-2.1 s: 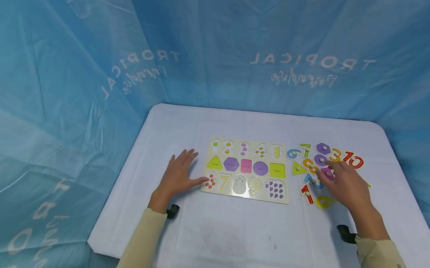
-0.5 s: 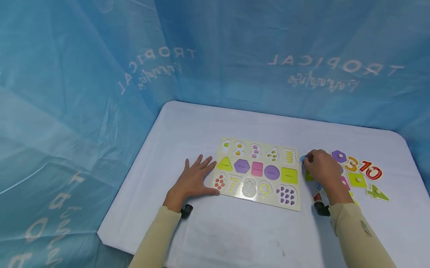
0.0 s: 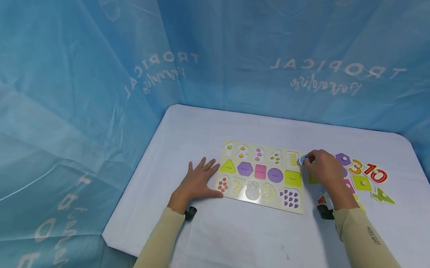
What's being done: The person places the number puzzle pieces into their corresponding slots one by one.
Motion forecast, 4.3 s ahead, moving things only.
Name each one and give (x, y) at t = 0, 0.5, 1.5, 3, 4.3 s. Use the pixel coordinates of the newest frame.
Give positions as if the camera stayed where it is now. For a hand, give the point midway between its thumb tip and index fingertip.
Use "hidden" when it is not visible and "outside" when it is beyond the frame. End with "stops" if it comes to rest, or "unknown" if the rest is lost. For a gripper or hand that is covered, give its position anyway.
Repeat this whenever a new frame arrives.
blue number 6 puzzle piece: (305, 160) (294, 164) (283, 166) (254, 171) (231, 178)
right hand: (308, 160) (298, 164) (285, 166) (258, 171) (234, 176)

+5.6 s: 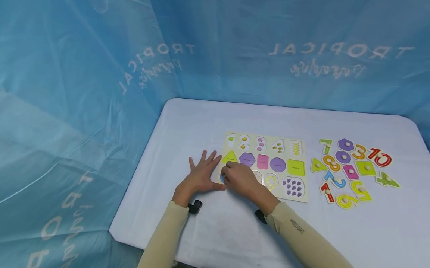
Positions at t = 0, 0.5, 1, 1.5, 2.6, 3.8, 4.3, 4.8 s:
right hand: (224, 176) (225, 177) (227, 174) (236, 174) (260, 175) (282, 179) (293, 184) (305, 188)

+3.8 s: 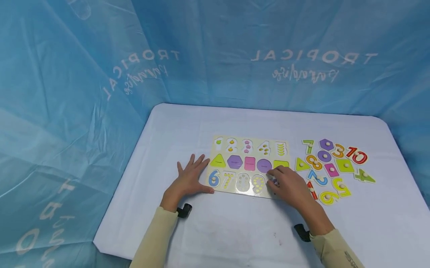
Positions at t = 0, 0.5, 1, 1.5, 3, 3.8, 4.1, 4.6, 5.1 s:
yellow number 9 puzzle piece: (329, 198) (329, 198) hidden hidden (326, 198) (310, 192) (306, 191) (293, 187) (275, 183)
right hand: (268, 179) (279, 183) (291, 187) (307, 190) (324, 200) (311, 195) (308, 193) (295, 189) (278, 185)

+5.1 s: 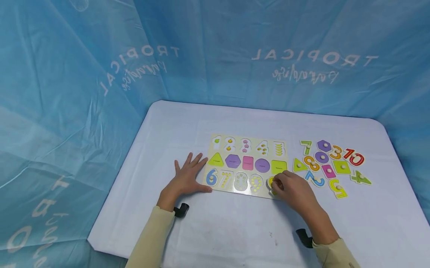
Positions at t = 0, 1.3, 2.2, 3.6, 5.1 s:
yellow number 9 puzzle piece: (272, 183) (254, 182) stops
right hand: (275, 185) (257, 182) (256, 183) (307, 180) (341, 191)

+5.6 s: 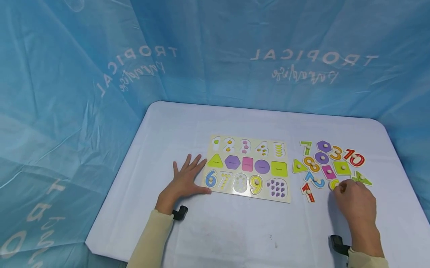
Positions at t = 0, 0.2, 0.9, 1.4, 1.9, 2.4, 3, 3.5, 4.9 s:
yellow number 5 puzzle piece: (335, 185) (332, 183) (315, 173) (298, 161) (285, 155) (278, 151) stops
right hand: (341, 191) (338, 188) (320, 174) (302, 161) (287, 153) (280, 151) (277, 150) (277, 150) (304, 147)

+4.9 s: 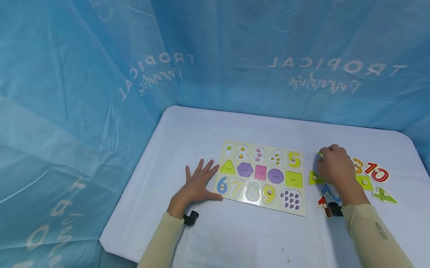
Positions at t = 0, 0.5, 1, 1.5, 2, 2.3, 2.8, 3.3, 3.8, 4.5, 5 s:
green number 7 puzzle piece: (322, 156) (322, 157) (322, 157) (321, 158) (302, 158) (290, 160) (267, 171) (251, 178) (241, 183) (235, 186) (235, 187)
right hand: (320, 157) (324, 160) (325, 159) (323, 159) (307, 159) (292, 163) (268, 172) (253, 177) (242, 183) (237, 187) (236, 188)

